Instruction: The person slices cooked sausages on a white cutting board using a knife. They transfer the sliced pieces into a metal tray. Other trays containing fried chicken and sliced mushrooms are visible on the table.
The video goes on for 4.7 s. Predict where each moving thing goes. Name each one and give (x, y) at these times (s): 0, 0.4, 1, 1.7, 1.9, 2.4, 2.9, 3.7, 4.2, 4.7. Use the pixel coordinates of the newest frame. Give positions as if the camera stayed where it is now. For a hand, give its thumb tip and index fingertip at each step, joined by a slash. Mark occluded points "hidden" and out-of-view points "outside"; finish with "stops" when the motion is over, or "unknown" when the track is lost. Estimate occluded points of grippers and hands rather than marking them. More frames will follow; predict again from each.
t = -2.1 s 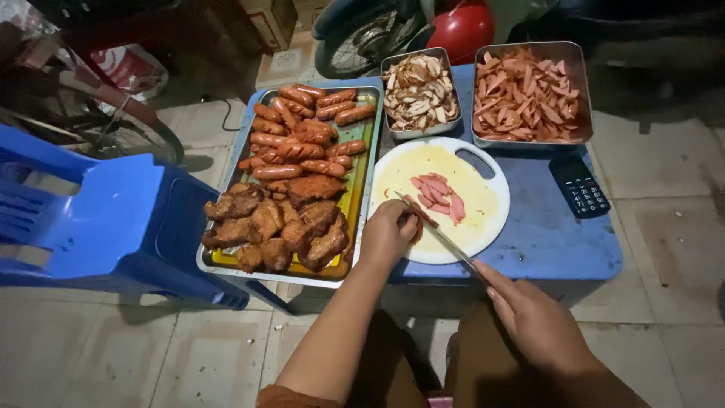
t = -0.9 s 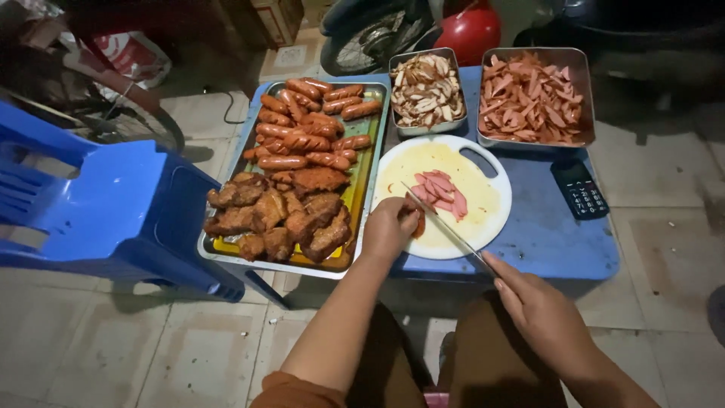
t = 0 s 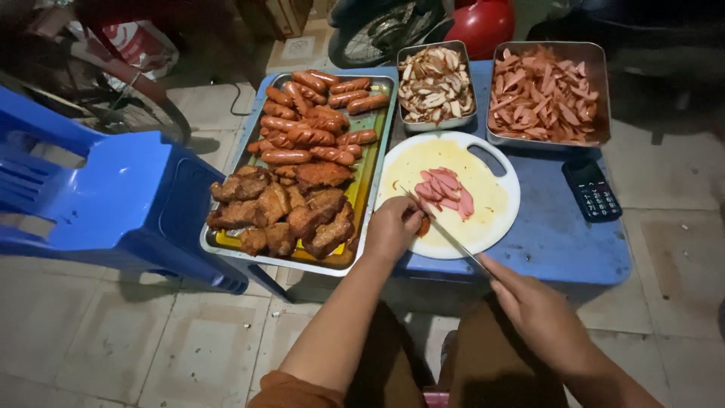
right hand: (495, 290)/(482, 254) (514, 297)/(498, 263) (507, 299)/(490, 266) (510, 300)/(493, 266) (520, 305)/(500, 271) (512, 304)/(494, 270) (492, 290)/(477, 257) (512, 300)/(494, 270) (492, 289)/(478, 259) (515, 306)/(496, 272)

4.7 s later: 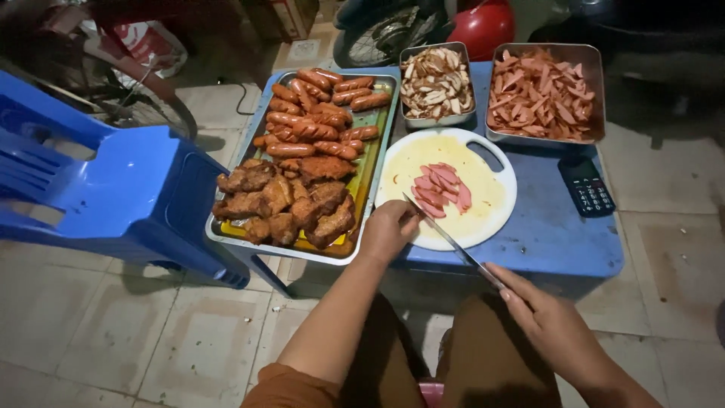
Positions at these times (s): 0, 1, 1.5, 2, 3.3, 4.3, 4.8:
kitchen knife: (454, 244) (466, 216) (445, 225) hidden (447, 210) (473, 247) (489, 253)
cooked red sausage: (302, 94) (302, 91) (302, 89) (340, 87) (428, 195) stops
left hand: (414, 219)/(413, 217) (304, 107)/(309, 95) (313, 101)/(312, 104) (346, 114)/(348, 95) (432, 215)/(430, 199) (434, 211)/(429, 200) (422, 181)/(426, 175)
right hand: (507, 295)/(489, 264) (417, 155)/(408, 165) (345, 144)/(340, 150) unknown

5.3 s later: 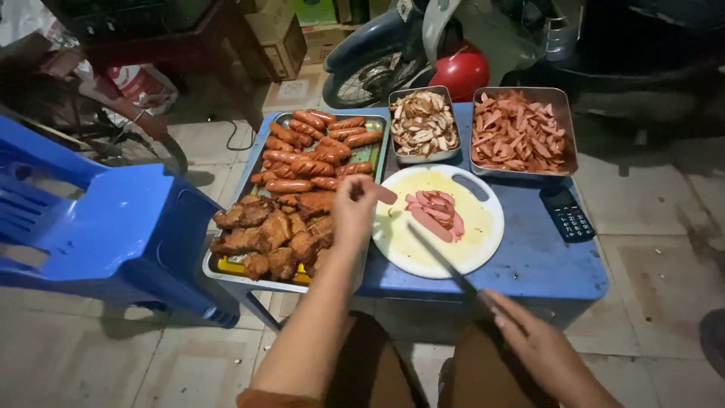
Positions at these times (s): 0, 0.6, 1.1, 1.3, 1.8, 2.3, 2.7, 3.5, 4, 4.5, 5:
kitchen knife: (451, 269) (436, 259) (439, 258) (439, 261) (439, 255) (427, 250) (440, 264) (440, 265) (449, 263) (433, 256) (444, 265)
cooked red sausage: (379, 193) (411, 239) (411, 243) (411, 241) (411, 243) (411, 243) (411, 246) stops
left hand: (378, 193)/(375, 185) (409, 241)/(409, 237) (408, 241)/(408, 232) (408, 241)/(403, 239) (408, 240)/(405, 234) (409, 240)/(406, 235) (407, 242)/(402, 238) (409, 243)/(403, 238) (407, 243)/(407, 237) (404, 245)/(403, 239) (406, 244)/(404, 243)
right hand: (499, 315)/(487, 287) (482, 321)/(470, 283) (480, 317)/(467, 277) (484, 320)/(469, 281) (481, 312)/(468, 275) (467, 299)/(452, 270) (486, 320)/(469, 281) (485, 309)/(469, 277) (498, 315)/(482, 282) (475, 302)/(459, 270) (497, 310)/(479, 279)

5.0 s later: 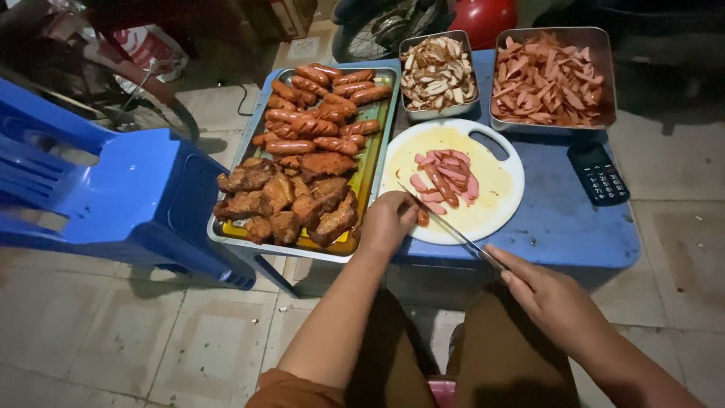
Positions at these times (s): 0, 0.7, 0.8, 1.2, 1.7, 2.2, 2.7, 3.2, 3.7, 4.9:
kitchen knife: (453, 230) (454, 234) (445, 230) (452, 225) (452, 232) (452, 233) (457, 234) (455, 226) (459, 240) (461, 201)
cooked red sausage: (420, 214) (418, 208) (417, 209) (417, 208) (415, 207) (417, 207) (418, 206) (416, 201) (439, 183) (422, 208)
left hand: (414, 209)/(412, 208) (421, 216)/(416, 210) (419, 216)/(415, 210) (418, 213)/(416, 209) (420, 211)/(416, 208) (419, 213)/(415, 210) (419, 211)/(414, 209) (416, 204)/(412, 204) (443, 175)/(425, 178) (421, 192)/(415, 179)
right hand: (508, 277)/(490, 245) (502, 284)/(487, 250) (488, 279)/(475, 244) (499, 274)/(485, 241) (497, 280)/(482, 247) (498, 279)/(483, 249) (510, 284)/(492, 252) (505, 275)/(491, 244) (512, 283)/(492, 252) (501, 241)/(490, 216)

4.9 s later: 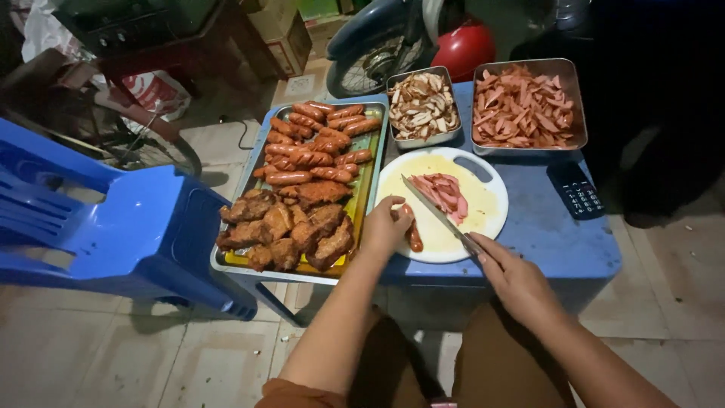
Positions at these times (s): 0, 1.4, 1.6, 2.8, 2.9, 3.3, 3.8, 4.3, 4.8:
kitchen knife: (446, 220) (438, 242) (442, 251) (446, 247) (448, 252) (438, 247) (425, 238) (429, 242) (431, 239)
left hand: (411, 214)/(404, 202) (408, 227)/(406, 221) (407, 228)/(403, 225) (406, 230)/(406, 232) (406, 229)/(404, 229) (407, 229)/(407, 228) (408, 235)/(406, 231) (409, 236)/(406, 236) (414, 241)/(411, 229)
right hand: (485, 256)/(474, 232) (478, 290)/(464, 257) (488, 300)/(473, 265) (494, 294)/(479, 261) (494, 297)/(478, 265) (483, 288)/(469, 256) (468, 279)/(456, 251) (478, 286)/(464, 257) (476, 283)/(463, 253)

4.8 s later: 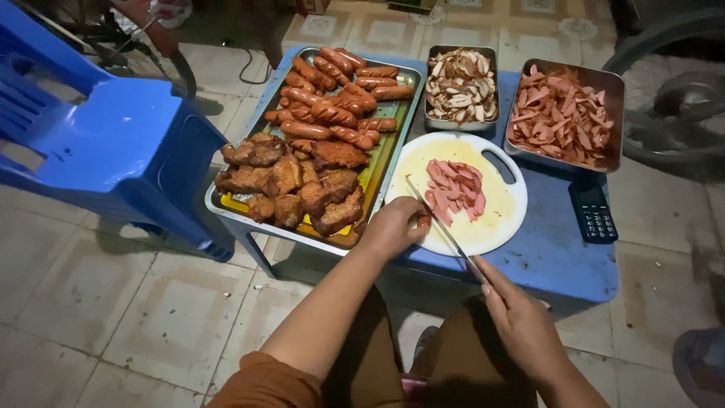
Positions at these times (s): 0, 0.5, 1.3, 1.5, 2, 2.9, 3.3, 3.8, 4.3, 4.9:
kitchen knife: (449, 233) (451, 238) (452, 230) (447, 239) (452, 233) (439, 235) (450, 212) (470, 216) (445, 239) (459, 213)
cooked red sausage: hidden hidden hidden hidden hidden hidden hidden (345, 95) (346, 97) (431, 212)
left hand: (424, 229)/(424, 216) (422, 225)/(422, 216) (418, 221)/(420, 217) (420, 222)/(418, 218) (419, 221)/(418, 218) (415, 225)/(415, 223) (428, 215)/(429, 213) (352, 109)/(362, 98) (350, 104)/(345, 102) (419, 225)/(439, 203)
right hand: (487, 288)/(477, 254) (487, 291)/(478, 258) (488, 286)/(478, 253) (481, 289)/(472, 256) (488, 292)/(479, 257) (471, 284)/(464, 254) (486, 263)/(479, 239) (498, 259)/(494, 240) (481, 299)/(478, 270) (488, 268)/(486, 238)

